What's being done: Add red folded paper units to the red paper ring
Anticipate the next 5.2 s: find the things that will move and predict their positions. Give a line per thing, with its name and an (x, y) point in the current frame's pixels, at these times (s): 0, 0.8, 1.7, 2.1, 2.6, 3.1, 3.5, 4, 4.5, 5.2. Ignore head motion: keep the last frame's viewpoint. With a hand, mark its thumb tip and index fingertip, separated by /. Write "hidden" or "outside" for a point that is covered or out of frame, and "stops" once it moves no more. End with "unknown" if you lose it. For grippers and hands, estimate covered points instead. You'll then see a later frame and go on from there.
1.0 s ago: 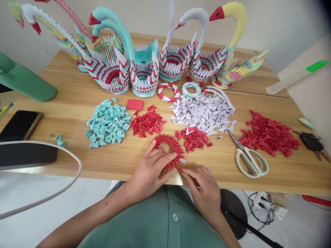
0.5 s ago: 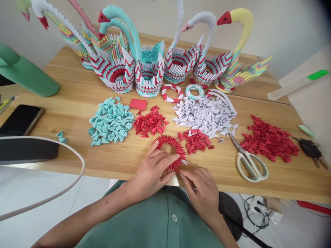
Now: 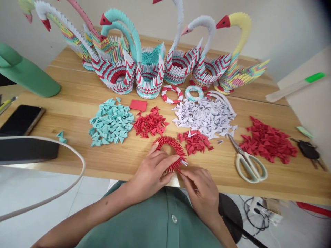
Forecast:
right hand: (184, 174)/(181, 173) (187, 175)/(185, 174) (186, 174)/(184, 172) (184, 175)/(183, 173) (183, 173)/(179, 174) (182, 171)/(181, 170) (180, 169)/(178, 171) (178, 166)/(177, 171) (180, 169)/(179, 158) (170, 163)/(166, 153)

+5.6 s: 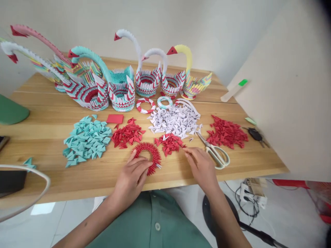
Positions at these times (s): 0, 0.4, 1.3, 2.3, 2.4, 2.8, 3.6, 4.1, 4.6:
red folded paper unit: (184, 147) (178, 149) (177, 177) (161, 176) (161, 175) (159, 172) (160, 171) (159, 172) (156, 169)
left hand: (146, 168)/(154, 165) (145, 168)/(153, 165) (175, 177)/(175, 180) (152, 168)/(155, 167) (152, 166)/(155, 167) (150, 163)/(153, 166) (150, 163)/(152, 167) stops
right hand: (186, 154)/(181, 150) (182, 151)/(178, 149) (174, 180)/(174, 171) (164, 176)/(163, 180) (164, 175)/(163, 179) (162, 172)/(161, 175) (162, 171)/(161, 174) (162, 172)/(161, 175) (161, 172)/(157, 174)

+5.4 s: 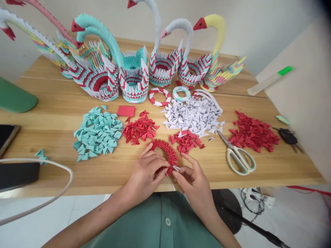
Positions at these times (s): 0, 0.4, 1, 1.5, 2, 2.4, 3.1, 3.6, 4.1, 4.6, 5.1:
white folded paper unit: (176, 168) (176, 168) (177, 168) (177, 169) (177, 167) (175, 167) (179, 170) (209, 150) stops
left hand: (166, 166)/(169, 169) (166, 165)/(171, 168) (165, 164)/(170, 166) (170, 164)/(172, 167) (174, 163)/(172, 169) stops
right hand: (174, 169)/(180, 155) (174, 168)/(179, 152) (188, 173)/(185, 166) (182, 171)/(178, 170) (182, 168)/(180, 171) (182, 169)/(179, 171) (188, 173)/(186, 175) (213, 155)/(212, 153) (191, 158)/(189, 158) (199, 159)/(199, 161) (196, 169)/(195, 167)

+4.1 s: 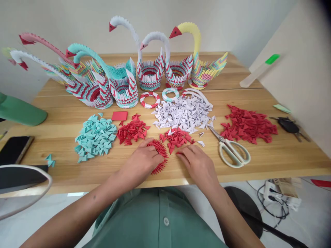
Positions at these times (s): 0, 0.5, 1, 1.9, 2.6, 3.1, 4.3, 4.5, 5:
red paper ring: (154, 156) (154, 156) (154, 156) (153, 156) (151, 154) (149, 152) stops
red folded paper unit: hidden hidden (184, 161) (169, 166) (168, 164) stops
right hand: (179, 153)/(178, 153) (189, 154)/(189, 157) (183, 163)/(183, 162) (173, 166)/(172, 169) (172, 164)/(171, 167) stops

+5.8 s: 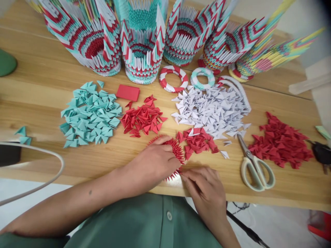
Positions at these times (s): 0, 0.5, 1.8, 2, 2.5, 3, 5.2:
red paper ring: (165, 157) (165, 157) (168, 157) (167, 157) (172, 164) (169, 166) (170, 185)
left hand: (180, 161)/(174, 169) (179, 161)/(172, 170) (171, 170)/(178, 172) (172, 170)/(178, 172) (155, 169)/(164, 165) (160, 175)/(168, 149) (153, 197)/(158, 195)
right hand: (186, 174)/(183, 176) (185, 173)/(181, 175) (183, 168)/(183, 172) (182, 167)/(183, 172) (206, 181)/(202, 179) (176, 182)/(184, 162) unknown

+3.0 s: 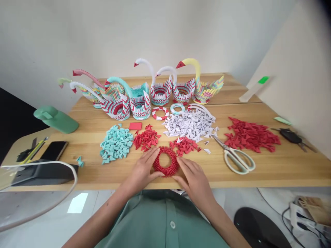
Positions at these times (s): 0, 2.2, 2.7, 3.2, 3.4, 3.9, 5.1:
red paper ring: (165, 161) (165, 166) (164, 166) (158, 169) (159, 169) (159, 171) (169, 140)
left hand: (163, 173)/(161, 149) (158, 180)/(161, 177) (170, 179)/(172, 175) (140, 197)/(149, 199) (144, 196)/(155, 201) (142, 190)/(158, 195) (158, 130)/(169, 133)

